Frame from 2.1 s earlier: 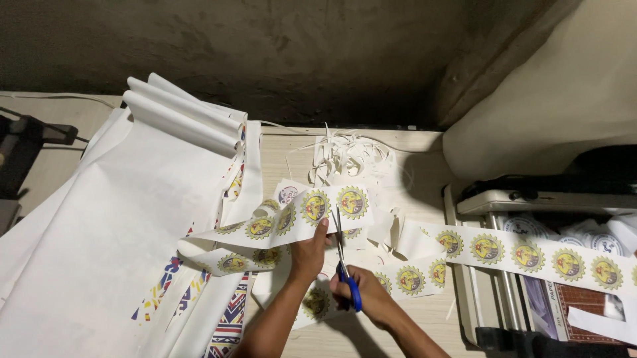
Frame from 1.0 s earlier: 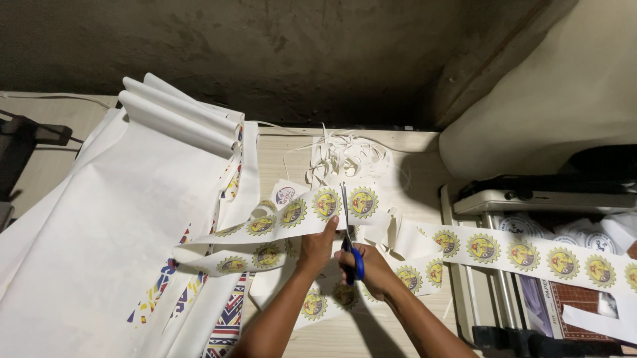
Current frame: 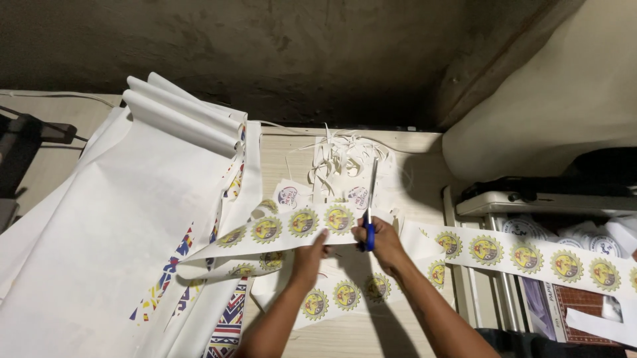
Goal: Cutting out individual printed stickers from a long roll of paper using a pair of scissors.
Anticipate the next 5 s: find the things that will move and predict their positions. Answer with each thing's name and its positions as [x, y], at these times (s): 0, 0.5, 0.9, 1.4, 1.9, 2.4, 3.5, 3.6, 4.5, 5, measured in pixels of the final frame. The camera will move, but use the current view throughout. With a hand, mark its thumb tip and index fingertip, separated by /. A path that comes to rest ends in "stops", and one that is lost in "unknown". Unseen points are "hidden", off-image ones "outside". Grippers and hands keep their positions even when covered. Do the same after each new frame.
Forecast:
blue-handled scissors: [368, 216] [361, 266] [347, 274] [340, 260] [343, 262] [348, 253] [386, 242] [373, 273] [347, 270] [348, 258]
paper strip of yellow stickers: [231, 240] [233, 226] [232, 235] [242, 233] [244, 233] [250, 233] [244, 238] [242, 242] [265, 246] [266, 243]
left hand: [327, 232]/[329, 235] [309, 209]/[308, 207] [308, 206]/[307, 203] [323, 217]/[323, 216] [325, 217]/[324, 215] [335, 230]/[334, 229] [315, 219]/[311, 217] [311, 217]/[312, 214] [332, 225]/[329, 217] [336, 234]/[331, 227]
right hand: [355, 228]/[357, 226] [347, 276]/[350, 282] [334, 292]/[337, 293] [327, 276]/[332, 280] [332, 276]/[337, 281] [335, 262]/[341, 268] [369, 250]/[372, 259] [361, 287]/[365, 292] [337, 288]/[338, 289] [336, 270]/[342, 277]

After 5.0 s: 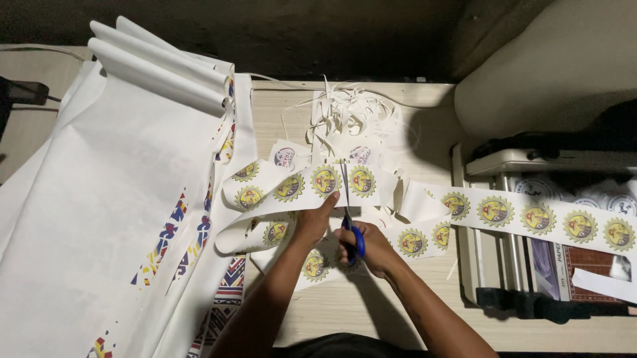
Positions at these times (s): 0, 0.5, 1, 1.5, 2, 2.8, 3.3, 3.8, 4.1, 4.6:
blue-handled scissors: [349, 219] [360, 203] [390, 167] [347, 247] [345, 227] [353, 221] [350, 220] [384, 187] [383, 216] [343, 242]
paper strip of yellow stickers: [264, 204] [264, 201] [284, 187] [276, 181] [281, 184] [289, 195] [286, 192] [288, 192] [280, 184] [288, 181]
left hand: [337, 194]/[331, 187] [333, 199]/[327, 193] [317, 189]/[313, 178] [314, 173]/[317, 168] [320, 178]/[321, 170] [333, 194]/[332, 187] [326, 193]/[326, 191] [319, 195]/[315, 187] [309, 183]/[306, 171] [319, 178]/[317, 168]
right hand: [337, 231]/[343, 237] [343, 208]/[343, 217] [371, 186]/[375, 184] [332, 263]/[337, 265] [333, 243]/[337, 246] [339, 232]/[346, 239] [336, 228]/[339, 237] [364, 201]/[368, 202] [363, 223]/[365, 228] [329, 257]/[332, 260]

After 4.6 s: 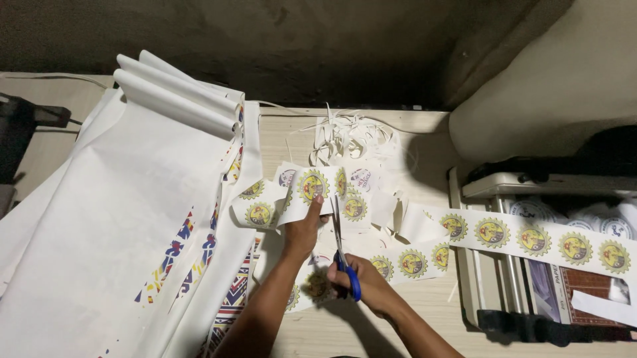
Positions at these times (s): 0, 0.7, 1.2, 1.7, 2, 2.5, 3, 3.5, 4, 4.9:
blue-handled scissors: [342, 259] [346, 244] [348, 236] [356, 231] [377, 202] [397, 178] [554, 97] hidden hidden [386, 187]
paper strip of yellow stickers: [290, 200] [293, 200] [298, 205] [297, 207] [299, 206] [321, 209] [373, 187] [341, 141] [286, 179] [228, 216]
left hand: [319, 196]/[317, 188] [322, 196]/[321, 189] [331, 207]/[329, 202] [328, 212]/[325, 215] [320, 215]/[316, 200] [351, 243]/[344, 210] [364, 285]/[362, 253] [318, 210]/[364, 161] [203, 254]/[241, 217] [289, 255]/[300, 250]
right hand: [329, 273]/[332, 277] [337, 259]/[338, 261] [337, 245]/[339, 250] [343, 237]/[341, 246] [355, 217]/[360, 217] [367, 201]/[367, 199] [497, 152]/[465, 113] unknown

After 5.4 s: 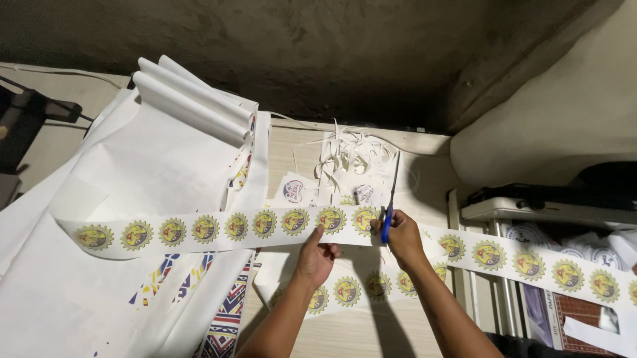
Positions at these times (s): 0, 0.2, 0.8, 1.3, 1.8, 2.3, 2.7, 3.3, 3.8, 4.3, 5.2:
blue-handled scissors: [389, 207] [388, 210] [390, 214] [352, 286] [349, 268] [352, 270] [347, 262] [372, 226] [367, 283] [343, 267] [350, 260]
paper strip of yellow stickers: [236, 228] [235, 226] [239, 226] [227, 227] [226, 227] [215, 229] [213, 232] [226, 233] [232, 227] [227, 229] [228, 231]
left hand: [322, 228]/[326, 229] [327, 230]/[330, 232] [328, 231]/[330, 230] [321, 219]/[321, 212] [325, 222]/[328, 217] [328, 230]/[331, 225] [328, 234]/[332, 235] [328, 236]/[331, 240] [319, 219]/[322, 216] [328, 223]/[328, 219] [339, 235]/[338, 235]
right hand: [372, 221]/[378, 223] [372, 224]/[377, 226] [372, 228]/[378, 231] [340, 299]/[343, 304] [337, 279]/[340, 284] [341, 283]/[340, 286] [338, 267]/[335, 271] [356, 234]/[361, 240] [353, 287]/[356, 292] [332, 279]/[338, 285] [339, 267]/[341, 274]

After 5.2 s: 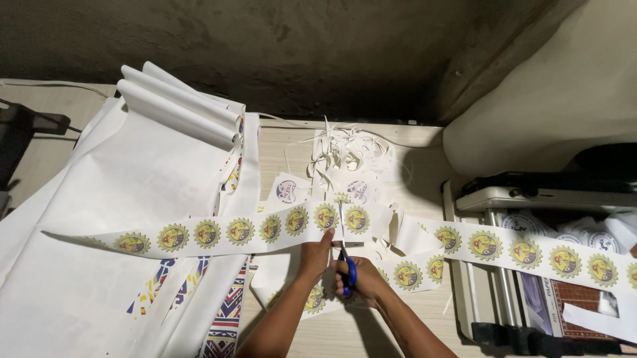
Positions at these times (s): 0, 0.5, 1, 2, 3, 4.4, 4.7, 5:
blue-handled scissors: [344, 255] [358, 224] [370, 246] [338, 270] [357, 232] [337, 262] [339, 263] [346, 248]
paper strip of yellow stickers: [221, 233] [215, 235] [220, 231] [229, 229] [229, 231] [255, 229] stops
left hand: [332, 230]/[332, 230] [336, 238]/[336, 239] [313, 225]/[313, 227] [325, 220]/[321, 213] [334, 233]/[333, 237] [321, 217]/[322, 215] [325, 219]/[325, 217] [335, 227]/[337, 230]
right hand: [334, 262]/[336, 269] [344, 232]/[345, 238] [353, 255]/[355, 259] [326, 281]/[329, 285] [342, 240]/[340, 245] [326, 275]/[329, 279] [330, 274]/[332, 278] [334, 258]/[340, 266]

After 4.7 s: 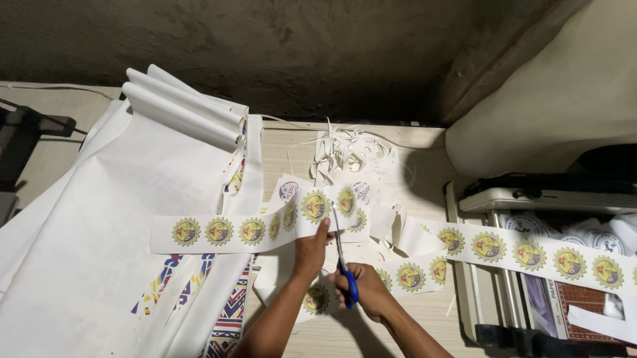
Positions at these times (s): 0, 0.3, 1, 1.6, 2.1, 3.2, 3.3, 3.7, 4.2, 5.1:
blue-handled scissors: [342, 265] [349, 250] [365, 223] [358, 272] [339, 262] [344, 255] [351, 249] [372, 221] [349, 284] [341, 265]
paper strip of yellow stickers: [253, 232] [256, 232] [256, 233] [265, 227] [268, 228] [263, 241] [262, 240] [279, 229] [270, 215] [269, 228]
left hand: [328, 221]/[329, 219] [338, 228]/[340, 232] [339, 240]/[339, 238] [308, 215]/[307, 213] [321, 217]/[321, 214] [331, 229]/[331, 247] [331, 231]/[332, 246] [319, 232]/[317, 227] [302, 212]/[299, 206] [323, 219]/[322, 218]
right hand: [333, 276]/[335, 280] [337, 260]/[343, 267] [351, 232]/[354, 237] [345, 281]/[349, 284] [326, 276]/[329, 281] [334, 260]/[337, 265] [337, 251]/[341, 259] [355, 232]/[360, 235] [335, 295]/[340, 297] [331, 276]/[334, 282]

